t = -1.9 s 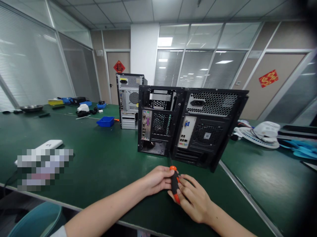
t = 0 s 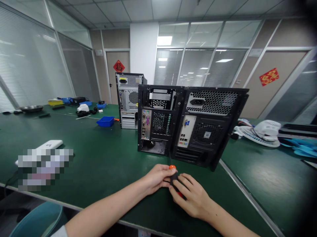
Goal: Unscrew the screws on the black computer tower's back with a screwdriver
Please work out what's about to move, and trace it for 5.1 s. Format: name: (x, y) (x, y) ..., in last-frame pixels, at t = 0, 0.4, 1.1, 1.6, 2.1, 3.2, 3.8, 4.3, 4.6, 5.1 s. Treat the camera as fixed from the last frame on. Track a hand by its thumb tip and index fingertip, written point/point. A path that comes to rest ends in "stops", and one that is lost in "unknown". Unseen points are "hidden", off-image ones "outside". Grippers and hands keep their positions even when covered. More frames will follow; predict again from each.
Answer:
orange and black screwdriver: (174, 176) (175, 177) (175, 176) (178, 171) (193, 167) (190, 160) (189, 157) (191, 157) (190, 159) (189, 159)
left hand: (179, 169)/(178, 174) (181, 170)/(178, 175) (181, 170)/(178, 175) (180, 170)/(179, 166) (184, 176)/(184, 158) (194, 186)/(191, 183) (173, 156)/(175, 156) (157, 143)/(156, 141) (156, 144)/(153, 141) (157, 144)/(154, 142)
right hand: (176, 192)/(168, 189) (176, 192)/(169, 188) (178, 193)/(170, 188) (184, 183)/(177, 181) (193, 166)/(190, 157) (196, 163)/(192, 160) (194, 162)/(192, 157) stops

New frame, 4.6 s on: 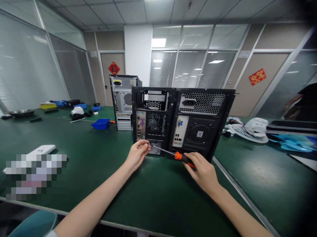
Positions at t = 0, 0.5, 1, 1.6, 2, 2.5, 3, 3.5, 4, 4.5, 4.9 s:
orange and black screwdriver: (183, 158) (182, 158) (181, 158) (180, 157) (175, 157) (186, 150) (223, 134) (206, 128) (203, 128) (198, 124) (194, 115)
left hand: (150, 145)/(147, 142) (150, 145)/(147, 143) (149, 145)/(148, 144) (149, 144)/(147, 144) (146, 142)/(145, 142) (151, 144)/(150, 144) (160, 158)/(163, 153) (167, 157)/(171, 142) (177, 142)/(176, 123) (179, 137)/(176, 120) (179, 137)/(176, 121)
right hand: (186, 161)/(183, 154) (186, 162)/(183, 155) (184, 162)/(182, 154) (183, 164)/(186, 158) (181, 164)/(181, 157) (195, 154)/(204, 147) (220, 147)/(272, 157) (206, 140)/(223, 150) (202, 139)/(215, 148) (194, 133)/(204, 135) (185, 126)/(214, 115)

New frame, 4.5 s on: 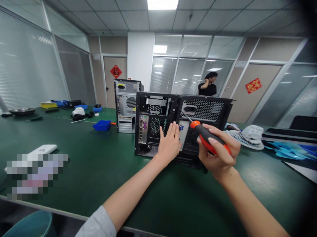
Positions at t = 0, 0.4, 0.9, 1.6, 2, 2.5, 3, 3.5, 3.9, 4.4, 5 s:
orange and black screwdriver: (201, 130) (198, 123) (195, 116) (197, 124) (195, 126) (195, 126) (193, 127) (195, 130) (195, 129) (193, 127) (195, 129)
left hand: (181, 141)/(178, 125) (181, 141)/(178, 126) (182, 138)/(182, 125) (180, 139)/(180, 127) (179, 135)/(181, 131) (184, 126)/(187, 121) (188, 130)/(191, 123) (188, 127)/(196, 122) (188, 126)/(196, 119) (185, 126)/(194, 117) (188, 129)/(196, 119)
right hand: (197, 138)/(207, 140) (190, 132)/(216, 124) (186, 124)/(209, 109) (187, 127)/(209, 124) (182, 128)/(202, 128) (180, 130)/(208, 129) (179, 131)/(199, 131) (192, 140)/(205, 132) (194, 138)/(194, 131) (210, 143)/(194, 135) (206, 147)/(190, 136)

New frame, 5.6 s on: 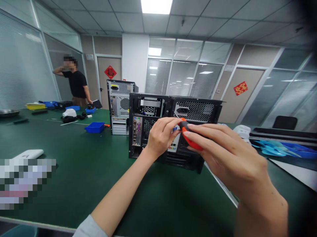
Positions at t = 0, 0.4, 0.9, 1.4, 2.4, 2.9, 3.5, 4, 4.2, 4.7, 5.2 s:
orange and black screwdriver: (185, 127) (185, 128) (186, 128) (186, 128) (185, 130) (185, 131) (184, 130) (185, 130) (187, 131) (189, 131) (190, 132)
left hand: (179, 130)/(181, 121) (180, 131)/(180, 122) (184, 133)/(181, 122) (182, 133)/(181, 124) (191, 140)/(182, 129) (190, 138)/(182, 130) (190, 137)/(182, 129) (193, 136)/(185, 127) (189, 133)/(188, 125) (191, 138)/(195, 126) (185, 134)/(196, 128)
right hand: (197, 145)/(184, 133) (193, 143)/(184, 132) (189, 141)/(188, 130) (184, 141)/(192, 132) (175, 141)/(197, 148) (175, 140)/(198, 151) (178, 142)/(196, 140) (191, 143)/(201, 137) (195, 140)/(201, 137) (200, 142)/(196, 137) (201, 145)/(189, 138)

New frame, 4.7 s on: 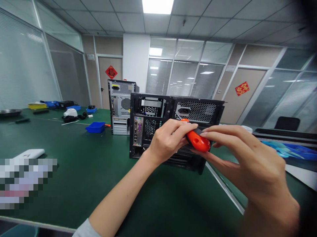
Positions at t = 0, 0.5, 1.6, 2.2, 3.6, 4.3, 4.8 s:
left hand: (194, 139)/(198, 127) (187, 135)/(199, 129) (182, 133)/(196, 128) (188, 138)/(184, 125) (193, 139)/(187, 127) (199, 148)/(189, 128) (191, 143)/(187, 129)
right hand: (204, 144)/(199, 138) (205, 146)/(192, 139) (210, 149)/(188, 139) (208, 146)/(189, 134) (199, 142)/(192, 129) (195, 143)/(195, 130) (190, 142)/(196, 135)

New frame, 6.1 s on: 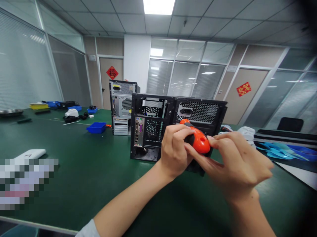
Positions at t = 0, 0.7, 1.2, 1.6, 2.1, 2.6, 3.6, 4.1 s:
left hand: (197, 143)/(193, 133) (198, 142)/(194, 134) (209, 159)/(195, 133) (206, 148)/(198, 133) (201, 146)/(199, 133) (198, 145)/(196, 136) (194, 142)/(198, 132) (193, 142)/(196, 133)
right hand: (189, 142)/(207, 149) (188, 141)/(208, 153) (194, 147)/(210, 143) (201, 150)/(207, 140) (204, 149)/(204, 143) (205, 148)/(206, 143) (208, 146)/(197, 141) (211, 146)/(192, 143)

